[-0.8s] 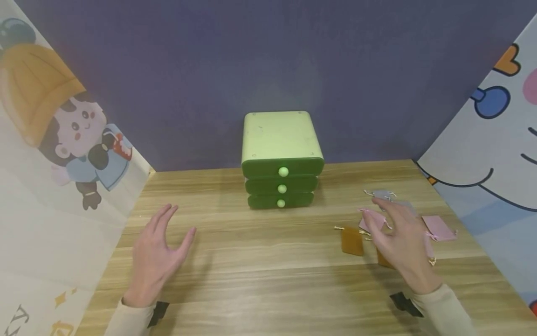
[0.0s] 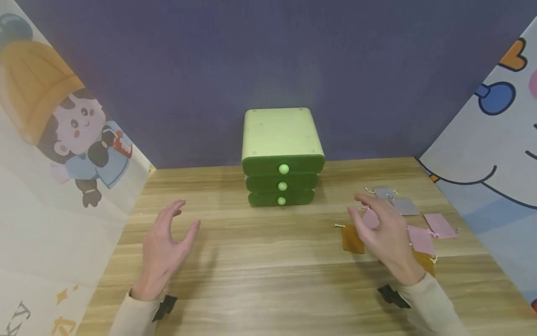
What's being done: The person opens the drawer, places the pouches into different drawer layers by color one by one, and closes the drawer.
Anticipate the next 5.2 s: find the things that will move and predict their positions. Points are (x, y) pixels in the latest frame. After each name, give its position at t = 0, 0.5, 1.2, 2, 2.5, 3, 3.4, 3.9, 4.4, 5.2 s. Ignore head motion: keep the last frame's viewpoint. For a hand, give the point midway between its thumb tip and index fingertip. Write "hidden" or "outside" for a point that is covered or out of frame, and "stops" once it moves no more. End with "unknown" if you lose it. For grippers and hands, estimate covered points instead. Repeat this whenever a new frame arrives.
left hand: (190, 213) (195, 208) (206, 201) (226, 191) (236, 182) (241, 173) (245, 169) (243, 168) stops
right hand: (357, 204) (351, 201) (335, 198) (313, 190) (303, 180) (292, 175) (284, 172) (284, 173) (284, 177) (285, 183)

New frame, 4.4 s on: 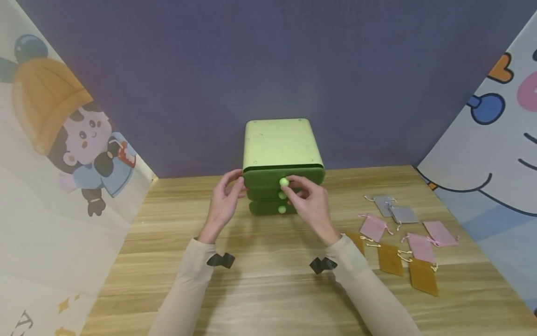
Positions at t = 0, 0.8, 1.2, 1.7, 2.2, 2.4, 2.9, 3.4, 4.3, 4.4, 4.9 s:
green drawer with round knob: (284, 177) (284, 181) (285, 184) (285, 185) (286, 188) (285, 189) (286, 193) stops
right hand: (285, 184) (286, 190) (286, 195) (287, 199) (288, 203) (288, 205) (288, 211) (288, 216) (302, 223) (304, 224) (313, 227)

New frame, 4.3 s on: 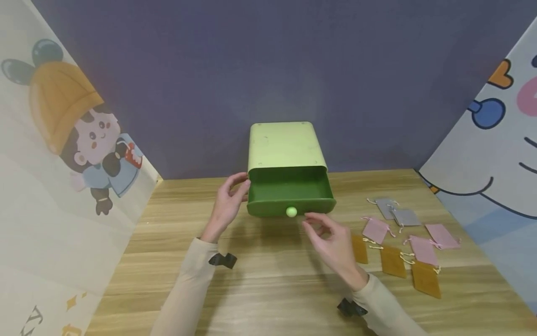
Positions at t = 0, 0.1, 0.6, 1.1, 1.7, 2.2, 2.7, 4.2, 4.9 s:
orange drawstring pouch: (359, 248) (359, 248) (359, 248) (359, 248) (359, 248) (359, 248) (354, 245) (354, 246) (348, 234)
right hand: (306, 224) (308, 224) (316, 227) (326, 233) (342, 240) (353, 251) (355, 259) (356, 256) (360, 242)

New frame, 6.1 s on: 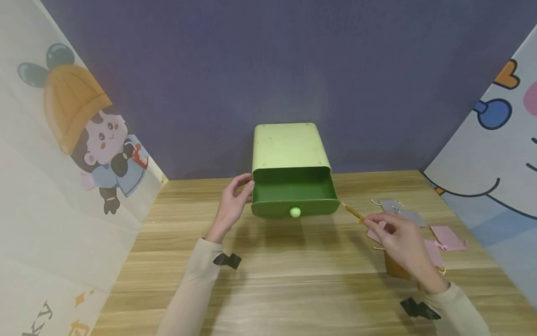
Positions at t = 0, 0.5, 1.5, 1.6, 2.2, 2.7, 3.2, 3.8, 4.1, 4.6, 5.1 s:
orange drawstring pouch: (355, 214) (357, 205) (353, 189) (352, 188) (341, 182) (330, 179) (314, 180) (305, 179) (304, 178) (299, 176) (298, 190)
right hand: (370, 223) (372, 216) (369, 201) (368, 200) (358, 194) (346, 190) (331, 190) (321, 186) (318, 184) (313, 181) (313, 181)

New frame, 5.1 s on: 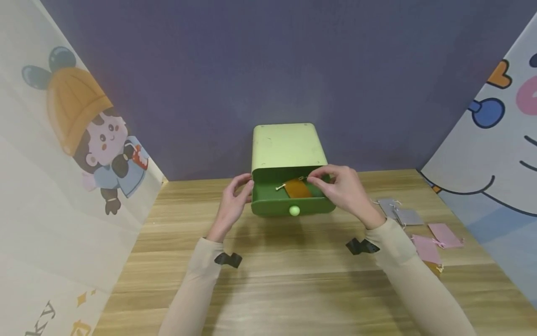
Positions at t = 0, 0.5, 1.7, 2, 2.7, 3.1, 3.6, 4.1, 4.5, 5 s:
right hand: (312, 180) (320, 178) (341, 190) (345, 194) (355, 206) (361, 214) (367, 221) (374, 231) (379, 238) (380, 246)

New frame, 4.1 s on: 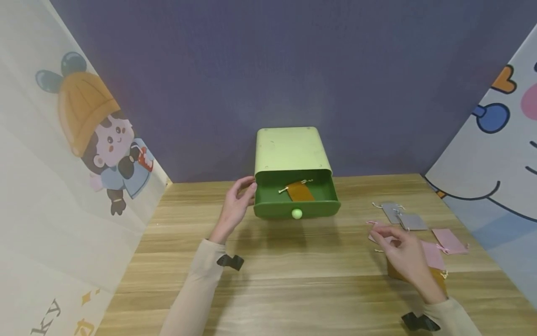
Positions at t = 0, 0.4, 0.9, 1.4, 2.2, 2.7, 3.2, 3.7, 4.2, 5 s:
orange drawstring pouch: (393, 271) (393, 271) (393, 271) (393, 271) (396, 265) (395, 265) (396, 262) (396, 253) (391, 241) (379, 223)
right hand: (377, 235) (381, 242) (382, 250) (394, 261) (403, 271) (403, 271) (407, 263) (406, 255) (401, 242) (389, 222)

